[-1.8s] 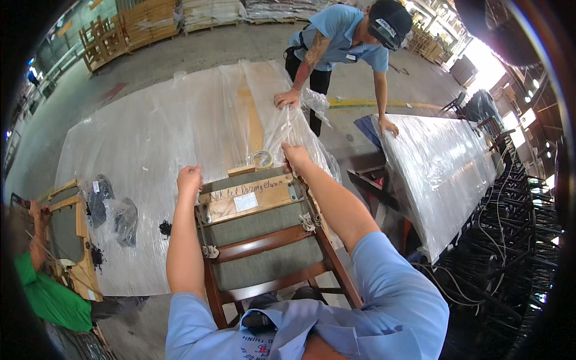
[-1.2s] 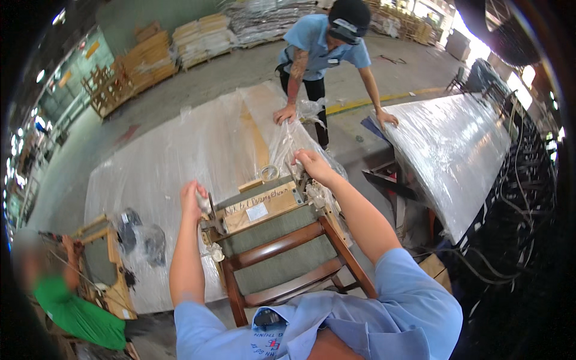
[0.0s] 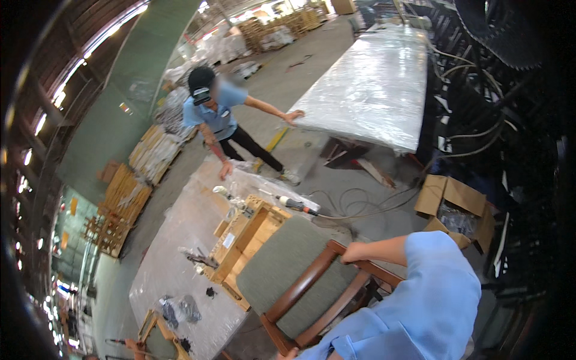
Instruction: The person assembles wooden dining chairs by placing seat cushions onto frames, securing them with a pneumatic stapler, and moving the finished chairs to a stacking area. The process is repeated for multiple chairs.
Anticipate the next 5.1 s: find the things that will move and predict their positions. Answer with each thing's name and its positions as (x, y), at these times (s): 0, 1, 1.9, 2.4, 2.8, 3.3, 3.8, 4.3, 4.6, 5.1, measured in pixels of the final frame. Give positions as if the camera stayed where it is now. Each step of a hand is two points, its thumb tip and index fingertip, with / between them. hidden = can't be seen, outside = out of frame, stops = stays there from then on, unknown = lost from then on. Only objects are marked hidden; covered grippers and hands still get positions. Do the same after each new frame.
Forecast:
wooden chair with green upholstery: (301, 288) (410, 93) (360, 43) (367, 38) (355, 48) (355, 48) (355, 48) hidden hidden hidden
green fabric backrest cushion: (157, 345) (157, 345) (157, 345) (157, 345) (157, 345) (157, 345) (157, 345) outside (234, 355) (295, 289)
left hand: (290, 344)/(289, 344) (332, 152)/(322, 142) (327, 160)/(326, 162) (346, 238)/(344, 241) (345, 291)/(347, 292) (330, 339)/(332, 340) outside outside outside (257, 337)/(257, 331)
right hand: (344, 264)/(352, 264) (481, 130)/(485, 117) (399, 63)/(403, 60) (403, 49)/(409, 49) (367, 146)/(367, 145) (302, 245)/(301, 245) (278, 295)/(279, 295) (159, 332)/(170, 341) (208, 330)/(203, 324) (329, 289)/(324, 287)

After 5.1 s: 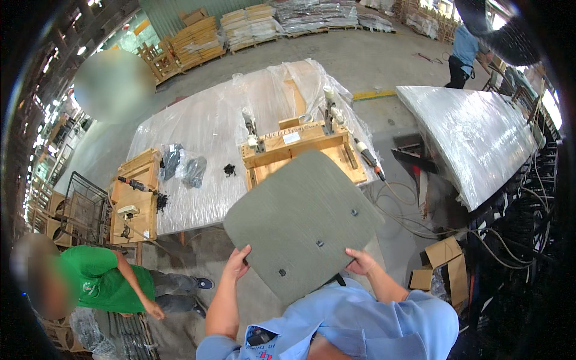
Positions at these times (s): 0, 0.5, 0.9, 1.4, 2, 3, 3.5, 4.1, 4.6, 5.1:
green fabric backrest cushion: (303, 225) (308, 176) (309, 175) (301, 167) (299, 173) stops
brown wooden chair frame: hidden hidden hidden hidden outside outside outside outside outside (359, 356)
left hand: (248, 245)/(249, 238) (255, 200)/(252, 197) (260, 218)/(257, 220) (252, 197)/(245, 199) (279, 289)/(281, 292) outside outside outside outside/(307, 358) (323, 337)/(320, 323)
right hand: (346, 250)/(339, 244) (329, 196)/(320, 201) (367, 182)/(371, 174) (347, 173)/(353, 164) (301, 211)/(297, 200) outside outside outside outside (372, 356)/(372, 354)

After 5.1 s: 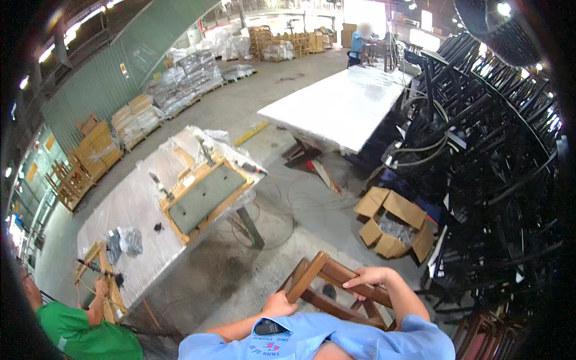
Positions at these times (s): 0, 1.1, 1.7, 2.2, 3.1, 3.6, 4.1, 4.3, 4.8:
brown wooden chair frame: (331, 292) (266, 232) (213, 201) (215, 203) (212, 213) (222, 221) (224, 219) (230, 220) (231, 221)
metal toggle clamp with wrapped handle: (162, 188) (162, 188) (162, 188) (162, 188) (162, 188) (162, 188) (160, 190) (169, 198) (171, 201)
left hand: (295, 306)/(286, 299) (223, 261)/(217, 264) (174, 227)/(176, 230) (173, 230)/(180, 237) (177, 216)/(186, 232) (184, 225)/(194, 238) (187, 224)/(195, 235) (190, 227)/(198, 238) (190, 229)/(198, 239)
right hand: (345, 286)/(349, 289) (322, 204)/(321, 213) (248, 166)/(251, 176) (246, 173)/(250, 181) (190, 193)/(189, 184) (196, 200)/(191, 189) (147, 181)/(154, 182) (151, 183)/(160, 184) (155, 189)/(162, 190)

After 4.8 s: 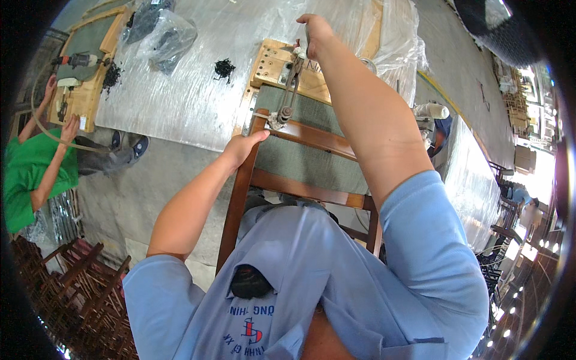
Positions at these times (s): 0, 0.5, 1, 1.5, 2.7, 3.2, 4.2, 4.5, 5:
metal toggle clamp with wrapped handle: (428, 115) (428, 115) (407, 117) (393, 123) (400, 118) (401, 122) (393, 122) stops
pneumatic screwdriver with long bit: (393, 170) (393, 170) (393, 170) (393, 170) (393, 170) (393, 170) (395, 160) (406, 184) (350, 311)
small black screws: hidden hidden hidden hidden (220, 71) (213, 80) (302, 176) (300, 189) (330, 205)
left hand: (263, 135)/(258, 142) (268, 132)/(262, 137) (260, 128)/(253, 134) (260, 129)/(249, 135) (209, 83)/(212, 85) (213, 84)/(209, 83) (300, 169)/(302, 171) (300, 190)/(297, 194) (335, 208)/(332, 208)
right hand: (296, 20)/(302, 29) (308, 25)/(330, 23) (421, 69)/(424, 74) (395, 75)/(393, 84) (400, 78)/(398, 93) (399, 81)/(397, 94) (375, 163)/(387, 160) (393, 174)/(387, 174) (332, 309)/(340, 289)

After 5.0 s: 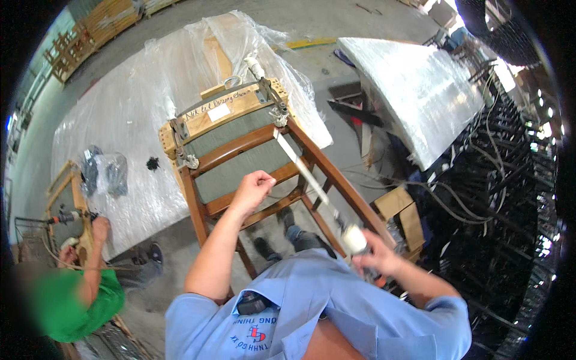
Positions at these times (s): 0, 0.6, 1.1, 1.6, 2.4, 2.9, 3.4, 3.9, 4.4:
pneumatic screwdriver with long bit: (356, 243) (321, 234) (301, 248) (298, 254) (290, 252) (319, 237) (323, 235) (312, 241) (311, 240)
small black screws: (271, 183) (228, 168) (228, 168) (225, 167) (220, 165) (252, 188) (249, 186) (244, 190) (244, 192)
left hand: (274, 180)/(273, 183) (226, 163)/(227, 167) (226, 164)/(230, 170) (225, 161)/(229, 167) (220, 160)/(224, 165) (264, 184)/(254, 192) (261, 184)/(251, 189) (255, 189)/(246, 194) (254, 193)/(247, 198)
right hand: (353, 259)/(347, 237) (323, 238)/(319, 237) (309, 237)/(304, 236) (308, 242)/(299, 242) (305, 236)/(296, 240) (320, 233)/(313, 236) (325, 233)/(318, 234) (317, 231)/(306, 236) (317, 236)/(308, 232)

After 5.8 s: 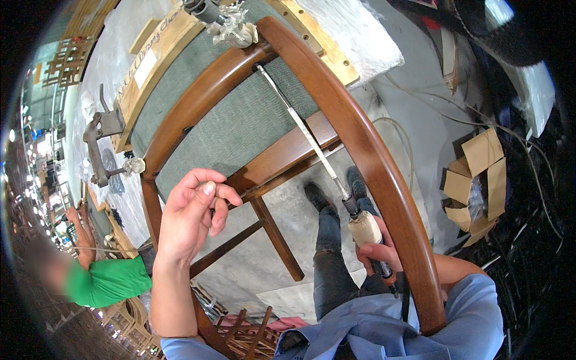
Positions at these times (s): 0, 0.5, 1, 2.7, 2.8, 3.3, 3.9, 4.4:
pneumatic screwdriver with long bit: (365, 230) (378, 219) (319, 270) (294, 267) (292, 266) (288, 265) (289, 257) (293, 256)
small black screws: (212, 191) (205, 173) (190, 153) hidden hidden hidden hidden hidden
left hand: (210, 181)/(222, 180) (203, 167)/(208, 178) (188, 151)/(196, 157) (214, 170)/(214, 176) (215, 169)/(214, 176) (214, 169)/(213, 175) (210, 162)/(189, 134) (209, 163)/(189, 134)
right hand: (361, 244)/(357, 237) (376, 235)/(370, 231) (315, 284)/(308, 266) (292, 281)/(285, 269) (290, 281)/(284, 269) (286, 281)/(282, 271) (286, 273)/(278, 259) (289, 273)/(284, 259)

